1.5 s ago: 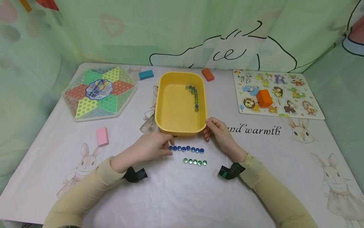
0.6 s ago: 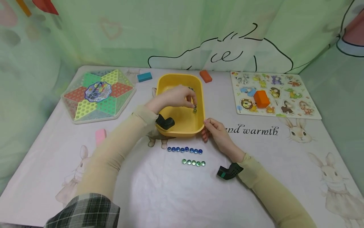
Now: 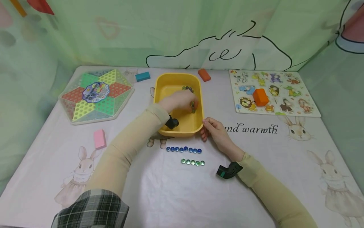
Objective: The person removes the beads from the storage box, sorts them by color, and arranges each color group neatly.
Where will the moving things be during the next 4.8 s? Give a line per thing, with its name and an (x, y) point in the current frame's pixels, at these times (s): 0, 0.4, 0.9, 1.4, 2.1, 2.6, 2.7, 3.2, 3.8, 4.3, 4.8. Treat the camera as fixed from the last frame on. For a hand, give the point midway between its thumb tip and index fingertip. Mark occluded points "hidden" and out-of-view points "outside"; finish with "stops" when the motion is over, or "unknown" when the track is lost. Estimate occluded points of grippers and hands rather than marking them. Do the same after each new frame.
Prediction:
green glass bead: (193, 111) (194, 110) (196, 113) (180, 150) (177, 159) stops
left hand: (202, 110) (202, 111) (203, 114) (189, 152) (185, 158) (187, 160) (187, 160) (188, 126) (199, 104) (201, 103) (202, 105)

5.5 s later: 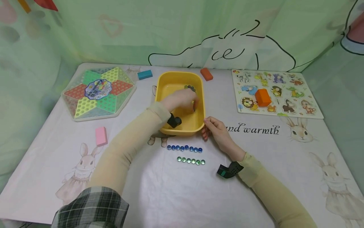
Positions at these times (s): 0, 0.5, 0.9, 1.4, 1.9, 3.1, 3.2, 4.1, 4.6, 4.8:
blue glass bead: (195, 106) (184, 110) (170, 137) (162, 147) stops
left hand: (202, 109) (193, 112) (178, 138) (170, 147) (173, 146) (184, 134) (189, 124) (205, 100) (202, 102) (203, 103)

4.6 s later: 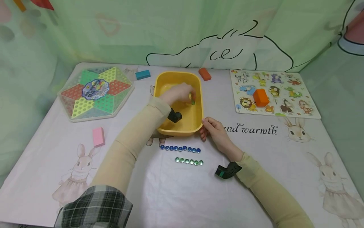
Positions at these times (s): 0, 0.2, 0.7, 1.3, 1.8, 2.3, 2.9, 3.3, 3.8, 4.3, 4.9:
green glass bead: (193, 103) (193, 103) (193, 103) (185, 107) (175, 142) (170, 157) stops
left hand: (201, 102) (201, 104) (202, 104) (193, 108) (183, 142) (179, 157) (182, 157) (193, 146) (202, 107) (201, 98) (200, 99)

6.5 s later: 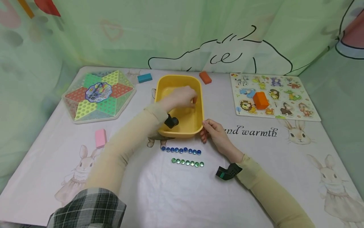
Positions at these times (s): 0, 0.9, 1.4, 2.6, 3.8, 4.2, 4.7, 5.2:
green glass bead: (193, 105) (164, 150) (168, 158) stops
green glass bead: hidden hidden hidden hidden hidden hidden (191, 93) (170, 135)
left hand: (202, 106) (173, 151) (176, 159) (198, 109) (201, 99) (201, 98) (197, 95) (179, 136)

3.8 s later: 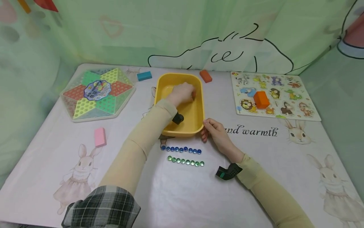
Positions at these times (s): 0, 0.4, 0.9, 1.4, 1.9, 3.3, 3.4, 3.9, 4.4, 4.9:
green glass bead: hidden hidden (192, 92) (171, 134) (165, 154) (165, 158) stops
left hand: (201, 98) (202, 97) (198, 94) (180, 135) (175, 155) (195, 113) (198, 110) (200, 101) (202, 101) (197, 102)

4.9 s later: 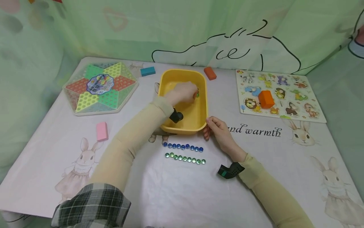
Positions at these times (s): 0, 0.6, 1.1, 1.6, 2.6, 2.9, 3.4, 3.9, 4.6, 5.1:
green glass bead: (196, 95) (192, 123) (165, 148) (162, 153) stops
left hand: (201, 100) (201, 124) (176, 150) (171, 155) (182, 140) (197, 114) (206, 93) (206, 94) (206, 100) (204, 95)

